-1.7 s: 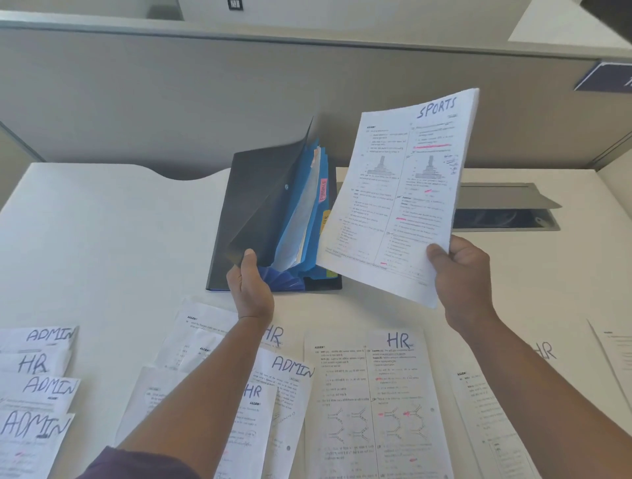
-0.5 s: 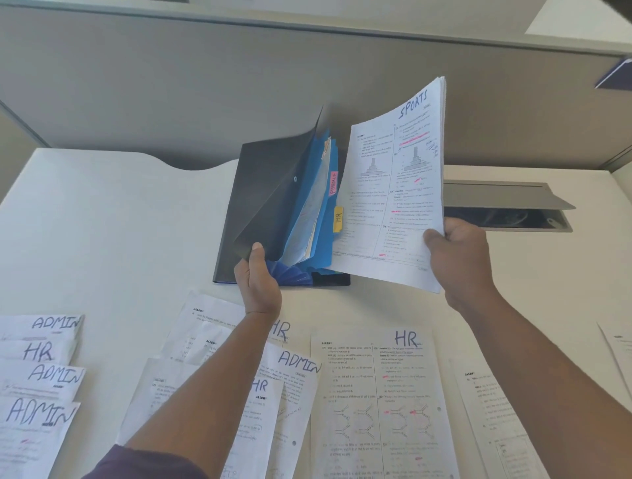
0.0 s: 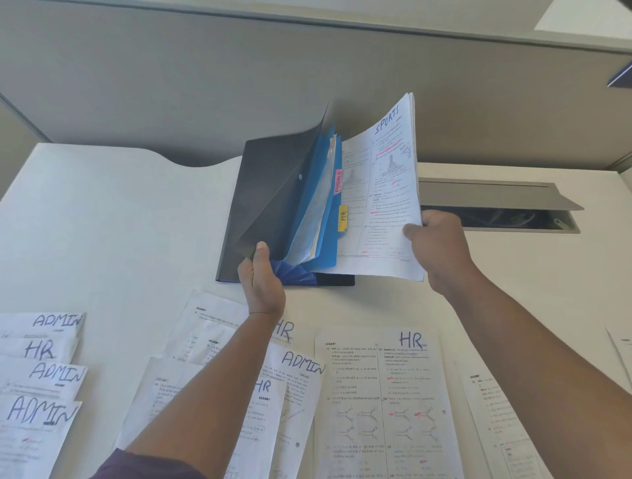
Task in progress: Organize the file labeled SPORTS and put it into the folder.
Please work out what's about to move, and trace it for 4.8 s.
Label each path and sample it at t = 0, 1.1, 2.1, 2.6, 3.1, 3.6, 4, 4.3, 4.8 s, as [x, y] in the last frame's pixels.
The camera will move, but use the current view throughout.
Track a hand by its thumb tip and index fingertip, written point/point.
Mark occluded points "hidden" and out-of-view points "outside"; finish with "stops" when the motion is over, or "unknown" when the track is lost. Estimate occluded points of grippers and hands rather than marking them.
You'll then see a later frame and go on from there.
stack of papers labeled SPORTS: [373, 198] [368, 201] [363, 203] [360, 211] [351, 216] [349, 253] hidden hidden hidden
left hand: [261, 247]/[266, 263] [288, 250]/[291, 225] [294, 253]/[300, 228] [297, 254]/[302, 229] [291, 254]/[298, 248] [290, 253]/[297, 258] [290, 254]/[297, 244] [297, 254]/[301, 228] [307, 254]/[311, 243]
right hand: [414, 232]/[401, 233] [399, 232]/[391, 225] [375, 233]/[369, 227] [348, 239]/[342, 228] [347, 249]/[339, 243] [346, 243]/[332, 236] [342, 242]/[326, 235] [335, 245]/[323, 240] [336, 243]/[326, 241]

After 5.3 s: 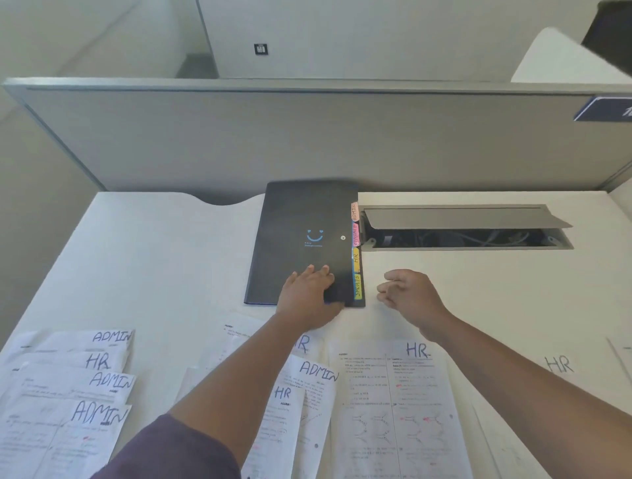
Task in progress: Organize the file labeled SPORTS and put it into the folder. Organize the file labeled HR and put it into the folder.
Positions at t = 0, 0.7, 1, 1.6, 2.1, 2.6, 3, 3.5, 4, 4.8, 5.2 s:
HR sheet with branching diagrams: [395, 425] [395, 425] [395, 425] [391, 436] [410, 420] [452, 416] [447, 418] [437, 413] [434, 422] [433, 421] [392, 433]
HR sheet with printed tables: [563, 405] [563, 405] [563, 405] [563, 405] [563, 405] [563, 405] [566, 456] [572, 415] [599, 438] [578, 420] [488, 456]
left hand: [340, 302]/[332, 277] outside/[390, 412] outside/[407, 449] outside/[417, 471] outside/[370, 471] outside outside outside outside outside outside
right hand: [395, 289]/[386, 279] [490, 438]/[484, 420] outside/[517, 477] outside outside outside outside outside outside outside outside

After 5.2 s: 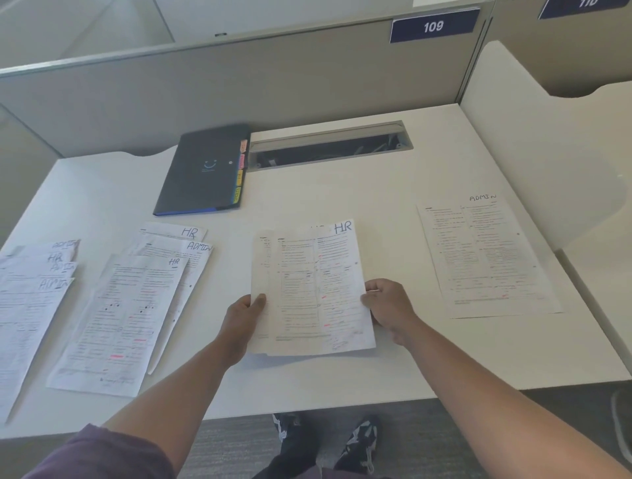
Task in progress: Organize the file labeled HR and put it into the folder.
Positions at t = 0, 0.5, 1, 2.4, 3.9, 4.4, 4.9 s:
HR sheet with branching diagrams: [262, 288] hidden hidden hidden hidden hidden [191, 242]
HR sheet with printed tables: [318, 288] [302, 280] [293, 236] [263, 271] [219, 275] [215, 256] [166, 215]
HR sheet with black dot diagrams: [120, 316] [120, 316] [120, 316] [120, 316] [60, 279] [116, 293] [125, 295]
left hand: [262, 296]/[270, 302] [266, 301]/[272, 300] [255, 276]/[258, 260] [193, 306]/[195, 305] [10, 264]/[20, 278] [72, 275]/[79, 284] [89, 278]/[92, 279]
right hand: [366, 302]/[358, 295] [348, 294]/[352, 285] [333, 257]/[325, 247] [290, 279]/[281, 274] [225, 286]/[222, 278] [186, 286]/[195, 277] [164, 280]/[170, 279]

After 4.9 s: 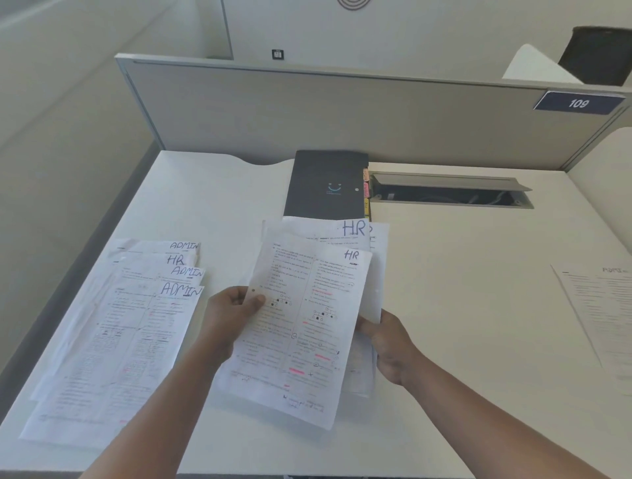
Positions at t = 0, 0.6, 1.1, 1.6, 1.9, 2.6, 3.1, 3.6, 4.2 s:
HR sheet with branching diagrams: [379, 277] [368, 291] [359, 298] [359, 277] [416, 239] hidden hidden hidden hidden
HR sheet with printed tables: [331, 240] [333, 276] [347, 274] hidden hidden hidden hidden hidden hidden
HR sheet with black dot diagrams: [296, 321] [276, 315] [287, 307] [306, 309] [338, 278] [422, 309] [446, 320] [436, 308] [372, 305]
HR sheet with two round diagrams: [292, 253] [292, 253] [292, 253] [292, 253] [292, 253] [292, 253] [292, 253] [292, 253] [255, 288]
left hand: [261, 297]/[261, 298] [238, 296]/[239, 298] [248, 299]/[255, 300] [266, 302]/[270, 293] [295, 283]/[294, 266] [372, 327]/[376, 305] [400, 351]/[408, 330] [335, 337]/[322, 326] [282, 338]/[244, 315]
right hand: [350, 313]/[345, 311] [367, 305]/[358, 297] [346, 312]/[335, 307] [360, 291]/[329, 301] [376, 296]/[370, 282] [454, 341]/[446, 328] [464, 354]/[458, 347] [454, 335]/[448, 326] [387, 331]/[384, 321]

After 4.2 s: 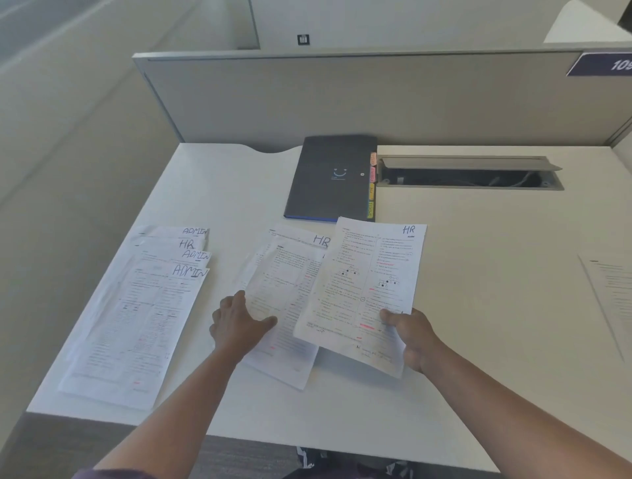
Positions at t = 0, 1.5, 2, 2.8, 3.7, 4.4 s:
HR sheet with black dot diagrams: [364, 290] [337, 292] [343, 279] [359, 258] [346, 275] [350, 279]
HR sheet with two round diagrams: [259, 272] [250, 246] [258, 245] [299, 277] [291, 270] [295, 276]
left hand: [275, 319]/[242, 296] [208, 236]/[218, 242] [203, 235]/[210, 245] [256, 277]/[257, 275] [248, 270]/[245, 269] [262, 265]/[250, 274]
right hand: [379, 316]/[376, 306] [354, 316]/[352, 308] [349, 301]/[348, 291] [336, 288]/[328, 290] [343, 295]/[340, 288] [341, 299]/[340, 290]

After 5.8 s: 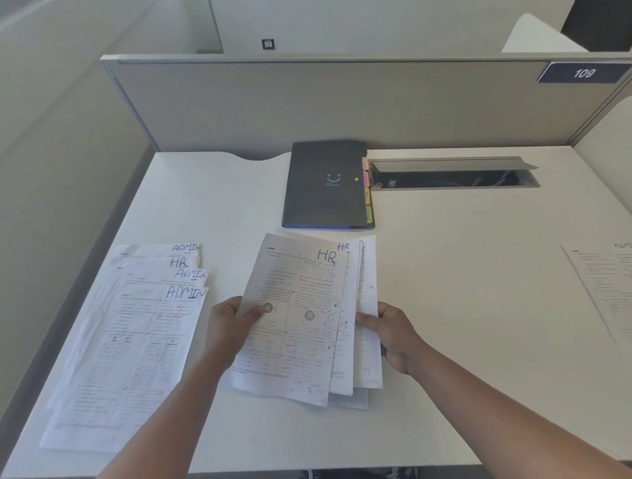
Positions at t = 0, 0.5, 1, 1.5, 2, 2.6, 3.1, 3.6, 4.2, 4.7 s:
HR sheet with branching diagrams: [368, 296] [363, 299] [362, 298] [384, 277] [391, 277] [396, 270] [390, 260] hidden hidden hidden
HR sheet with black dot diagrams: [347, 311] [343, 317] [344, 318] [344, 307] [356, 298] [292, 212] hidden hidden hidden hidden
HR sheet with two round diagrams: [289, 314] [288, 319] [290, 321] [284, 319] [294, 307] [297, 301] [318, 286] [407, 279] [542, 302] [531, 312]
left hand: [271, 307]/[266, 308] [269, 313]/[263, 313] [272, 313]/[265, 315] [267, 314]/[260, 309] [275, 305]/[271, 296] [277, 303]/[266, 294] [288, 293]/[289, 281] [367, 276]/[367, 262] [501, 316]/[507, 296] [488, 337]/[495, 316]
right hand: [351, 317]/[351, 311] [351, 319]/[348, 314] [341, 317]/[345, 313] [368, 302]/[367, 294] [368, 303]/[366, 290] [391, 291]/[383, 288] [380, 296]/[366, 293] [456, 301]/[445, 285] [582, 329]/[553, 314] [581, 345]/[552, 328]

